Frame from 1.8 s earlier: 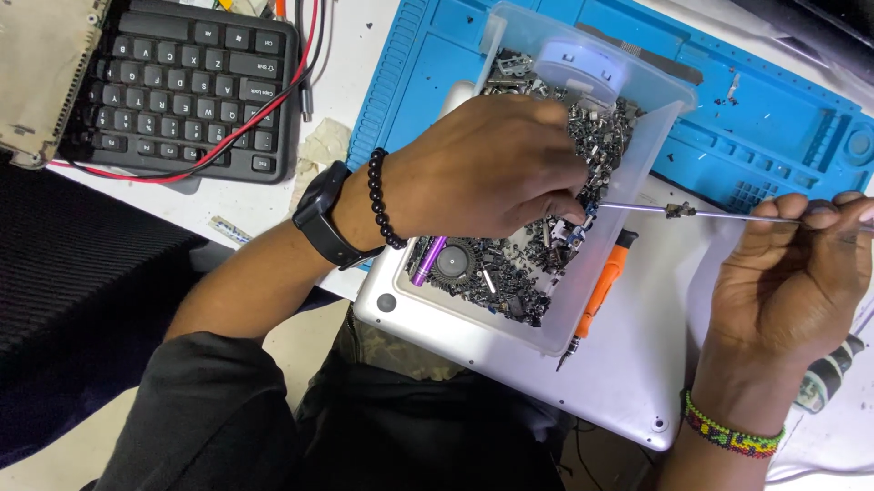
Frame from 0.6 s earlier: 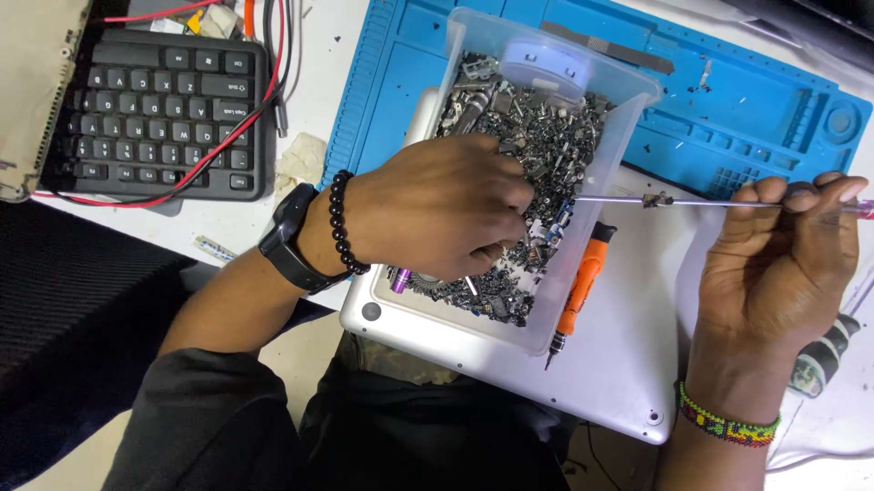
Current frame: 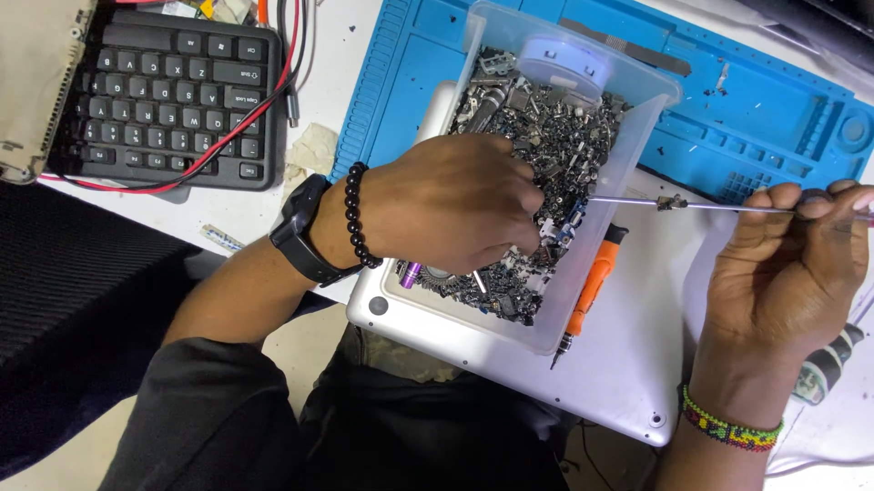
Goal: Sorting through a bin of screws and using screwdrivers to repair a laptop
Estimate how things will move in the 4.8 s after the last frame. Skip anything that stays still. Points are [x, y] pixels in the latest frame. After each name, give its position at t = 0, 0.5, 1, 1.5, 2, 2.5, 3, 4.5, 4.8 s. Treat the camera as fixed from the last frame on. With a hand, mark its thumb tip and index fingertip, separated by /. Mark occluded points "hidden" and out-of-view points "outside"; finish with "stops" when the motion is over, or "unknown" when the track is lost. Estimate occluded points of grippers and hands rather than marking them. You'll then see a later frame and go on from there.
small silver metal bracket: [556, 232] [564, 206] [566, 202] [572, 169] [562, 171] stops
left hand: [507, 232]/[502, 249] [531, 209]/[548, 204] [514, 215]/[531, 227] [492, 184]/[529, 194] [465, 240]/[496, 258] [465, 227]/[514, 259] [498, 234]/[472, 239] [507, 252]/[504, 240] [504, 259]/[487, 251]
right hand: [849, 202]/[841, 196] [849, 200]/[841, 197] [851, 201]/[843, 195] [845, 193]/[838, 189] [842, 198]/[832, 193] [844, 195]/[833, 193] [832, 198]/[834, 192] [858, 191]/[831, 195] [855, 192]/[827, 195]

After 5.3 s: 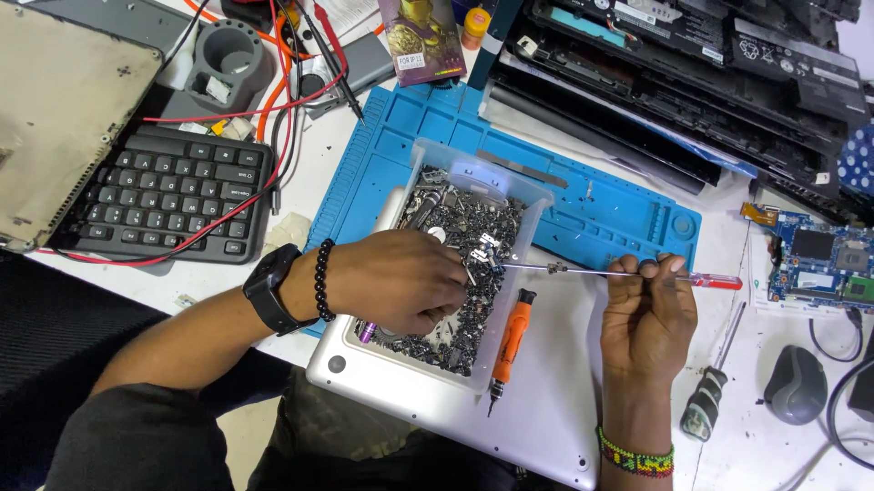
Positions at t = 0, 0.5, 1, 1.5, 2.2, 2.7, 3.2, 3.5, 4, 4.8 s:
long red-handled screwdriver: [623, 274] [618, 275] [622, 277] [619, 274] [637, 290] [610, 348] [604, 370] [601, 365] [602, 364] [642, 337]
left hand: [439, 311]/[431, 306] [441, 305]/[443, 298] [426, 277]/[454, 296] [450, 287]/[446, 298] [446, 258]/[491, 273] [473, 239]/[487, 236] [479, 238]/[485, 231] [481, 239]/[484, 233] [477, 239]/[484, 230] [486, 245]/[498, 219]
right hand: [680, 265]/[660, 259] [677, 265]/[657, 260] [677, 264]/[663, 266] [674, 261]/[657, 268] [689, 283]/[680, 291] [683, 380]/[696, 399] [650, 436]/[662, 418] [616, 407]/[662, 419] [626, 405]/[665, 418] [678, 336]/[700, 351]

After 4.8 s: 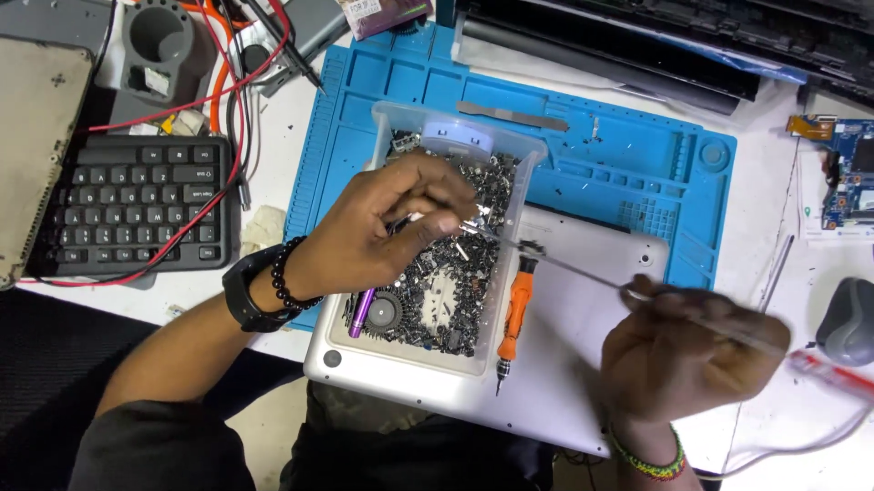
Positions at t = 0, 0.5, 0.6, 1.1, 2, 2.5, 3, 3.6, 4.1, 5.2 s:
long red-handled screwdriver: [655, 303] [734, 267] [711, 248] [687, 203] [683, 208] [674, 204] [689, 153] [707, 217] [676, 230] [715, 242]
left hand: [455, 224]/[466, 191] [473, 267]/[489, 222] [470, 265]/[485, 225] [467, 261]/[475, 227] [467, 261]/[479, 228] [468, 260]/[479, 226] [555, 289]/[594, 151] [800, 194]/outside [757, 188]/[780, 194] [825, 287]/[754, 195]
right hand: [699, 298]/[725, 316] [756, 261]/[778, 263] [734, 239]/[746, 245] [746, 195]/[767, 176] [724, 195]/[738, 198] [653, 149]/[701, 208] [629, 169]/[623, 180] [828, 229]/outside [849, 160]/[828, 138] [758, 253]/[858, 122]

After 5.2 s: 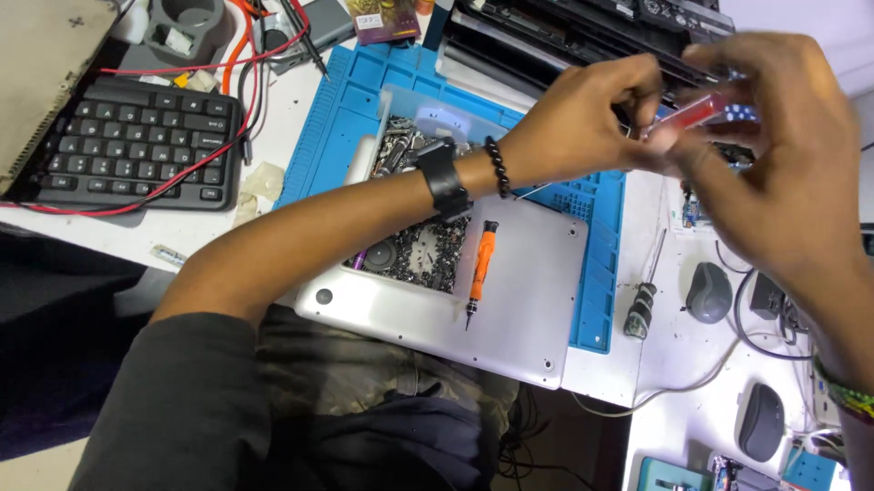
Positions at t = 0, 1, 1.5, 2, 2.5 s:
long red-handled screwdriver: [628, 145] [638, 130] [575, 201] [529, 232] [593, 263]
left hand: [681, 170]/[645, 122] [410, 182]/[474, 160] [422, 235]/[420, 196] [428, 163]/[421, 171] [425, 155]/[439, 157]
right hand: [650, 136]/[685, 66] [770, 136]/[774, 103] [618, 170]/[604, 170] [593, 182]/[584, 172] [597, 200]/[593, 186]

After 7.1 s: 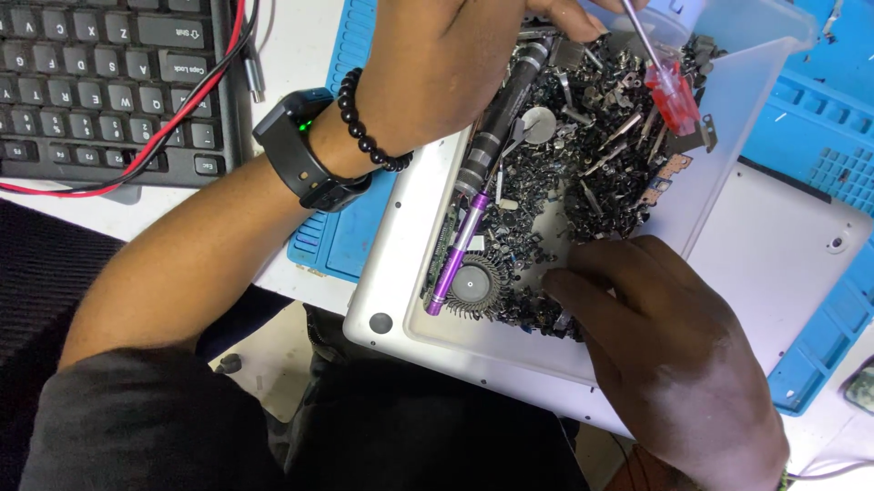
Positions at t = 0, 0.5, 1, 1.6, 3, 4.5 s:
long red-handled screwdriver: hidden hidden hidden outside [674, 237] [690, 306]
right hand: [573, 290]/[552, 272] [569, 284]/[542, 278] [650, 313]/[623, 328] [711, 300]/[718, 289] outside outside

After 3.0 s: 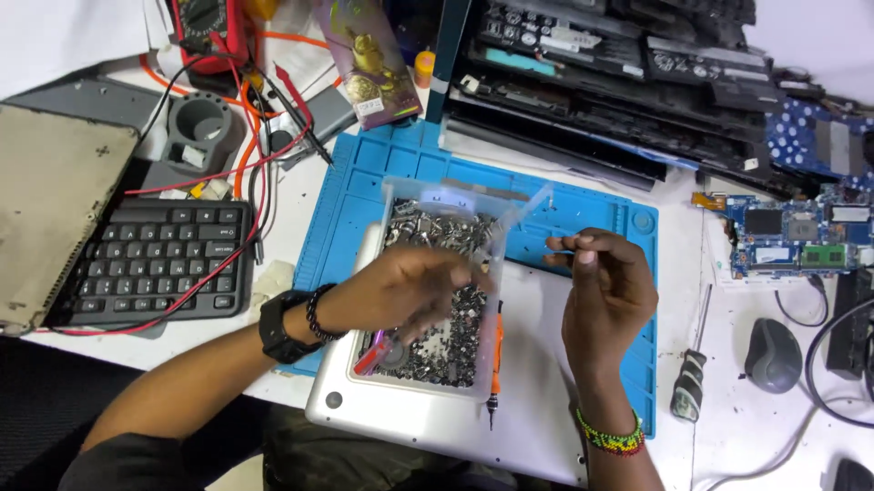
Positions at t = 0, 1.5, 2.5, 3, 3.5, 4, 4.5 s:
long red-handled screwdriver: [457, 277] [482, 312] stops
left hand: [454, 279]/[487, 287] [472, 322]/[508, 301] stops
right hand: [591, 248]/[585, 245] [614, 249]/[606, 267] [614, 245]/[601, 265] [612, 247]/[595, 268] [613, 254]/[623, 264] [613, 255]/[619, 260] [613, 265]/[615, 260]

